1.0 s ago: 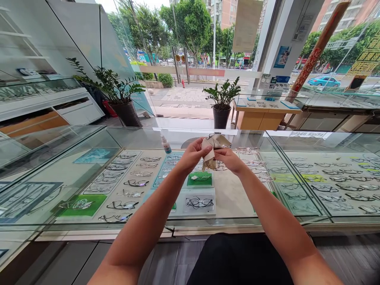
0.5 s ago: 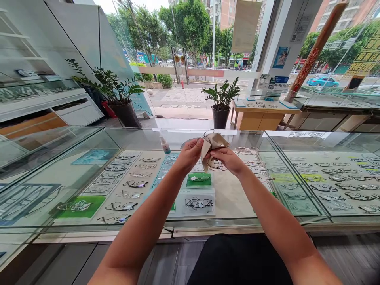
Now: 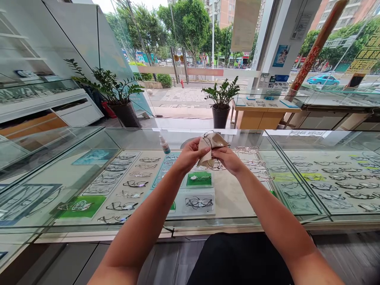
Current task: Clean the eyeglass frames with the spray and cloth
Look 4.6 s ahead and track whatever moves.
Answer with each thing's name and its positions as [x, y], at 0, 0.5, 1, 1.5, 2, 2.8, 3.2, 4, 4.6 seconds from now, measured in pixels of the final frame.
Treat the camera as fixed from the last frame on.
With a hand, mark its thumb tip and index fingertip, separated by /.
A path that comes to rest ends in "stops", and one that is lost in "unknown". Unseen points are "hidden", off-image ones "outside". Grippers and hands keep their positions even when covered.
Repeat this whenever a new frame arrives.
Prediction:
beige cleaning cloth: [210, 148] [209, 149] [210, 149] [210, 149] [206, 147] [215, 163] stops
left hand: [211, 148]/[210, 144] [207, 144]/[209, 147] [206, 142]/[208, 147] [206, 139]/[206, 149] [200, 135]/[203, 142] [219, 153]/[220, 155] [215, 148]/[217, 158] [220, 159]/[219, 159] [215, 151]/[217, 158]
right hand: [209, 153]/[208, 156] [210, 152]/[209, 156] [210, 151]/[208, 156] [206, 154]/[205, 160] [218, 142]/[213, 148] [219, 140]/[214, 146] [218, 141]/[210, 145] [214, 145]/[207, 148] [218, 142]/[212, 147]

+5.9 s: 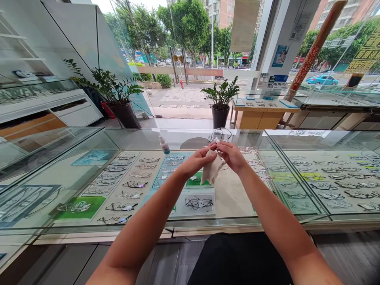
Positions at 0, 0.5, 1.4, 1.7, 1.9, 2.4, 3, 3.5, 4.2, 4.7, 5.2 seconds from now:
beige cleaning cloth: [211, 169] [209, 170] [209, 170] [214, 169] [207, 168] [202, 168] [203, 173] [201, 177] [201, 166] [201, 167] [202, 169]
thin dark-framed eyeglasses: [219, 140] [219, 141] [219, 141] [217, 141] [217, 140] [219, 141] [215, 141] [212, 143] [208, 143] [208, 144] [210, 147]
left hand: [215, 153]/[222, 149] [217, 156]/[222, 150] [216, 152]/[221, 152] [217, 155]/[218, 157] [216, 149]/[216, 155] [209, 142]/[202, 153] [216, 152]/[217, 154] [213, 157]/[218, 157] [202, 148]/[204, 137] [204, 148]/[206, 144] [206, 149]/[209, 147]
right hand: [216, 145]/[211, 148] [216, 145]/[212, 148] [216, 144]/[212, 148] [217, 143]/[214, 146] [216, 144]/[213, 146] [230, 135]/[230, 138] [224, 139]/[223, 142] [215, 144]/[216, 146] [214, 146]/[215, 150] stops

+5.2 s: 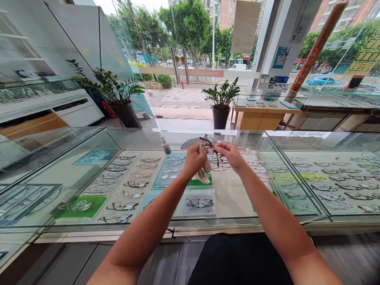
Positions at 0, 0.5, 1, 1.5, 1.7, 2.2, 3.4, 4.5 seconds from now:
thin dark-framed eyeglasses: [211, 147] [213, 148] [220, 142] [221, 142] [224, 141] [243, 144] [243, 150] [243, 149]
right hand: [214, 147]/[214, 150] [215, 145]/[215, 150] [222, 139]/[221, 142] [223, 139]/[223, 140] [227, 138]/[227, 139] [245, 141]/[246, 142] [243, 146]/[245, 148] [247, 147]/[247, 148]

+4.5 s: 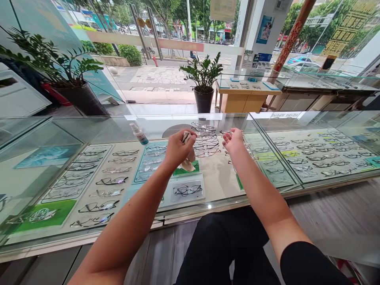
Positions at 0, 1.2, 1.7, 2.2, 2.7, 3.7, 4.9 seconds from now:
right hand: [231, 131]/[232, 132] [236, 124]/[235, 126] [237, 123]/[235, 126] [235, 123]/[233, 126] [233, 122]/[231, 126] [242, 118]/[239, 121] [242, 117]/[238, 120]

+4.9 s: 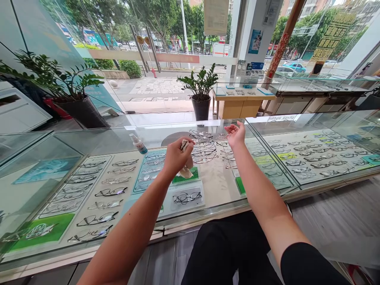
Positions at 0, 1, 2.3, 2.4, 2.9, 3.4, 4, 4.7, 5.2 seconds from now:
thin dark-framed eyeglasses: [223, 135] [219, 133] [199, 150] [199, 151] [198, 153] [195, 149] [196, 146] [195, 143] [197, 135]
left hand: [193, 145]/[193, 147] [193, 144]/[193, 147] [200, 147]/[192, 154] [200, 148]/[190, 155] [203, 153]/[189, 157] [198, 154]/[192, 156] [200, 150]/[194, 151] [203, 153]/[200, 150] [198, 145]/[193, 148]
right hand: [237, 123]/[234, 126] [236, 120]/[232, 123] [207, 127]/[206, 139] [206, 128]/[204, 141] [208, 130]/[200, 148] [205, 130]/[199, 148] [208, 127]/[201, 144] [212, 127]/[204, 140] [200, 134]/[204, 138]

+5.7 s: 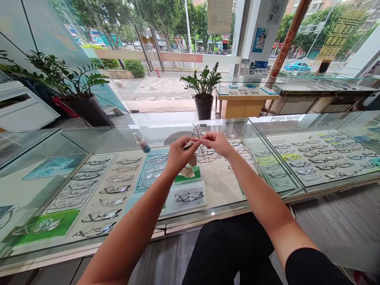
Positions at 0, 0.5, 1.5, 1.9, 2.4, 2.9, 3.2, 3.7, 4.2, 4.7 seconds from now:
left hand: [200, 143]/[198, 143] [195, 144]/[195, 145] stops
right hand: [198, 140]/[202, 144] [196, 140]/[200, 144] [203, 140]/[205, 141] [205, 140]/[205, 141] [206, 140]/[207, 142] [207, 140]/[208, 142] [207, 140]/[208, 142] [205, 140]/[209, 143] [206, 141]/[209, 144] [204, 143]/[208, 146]

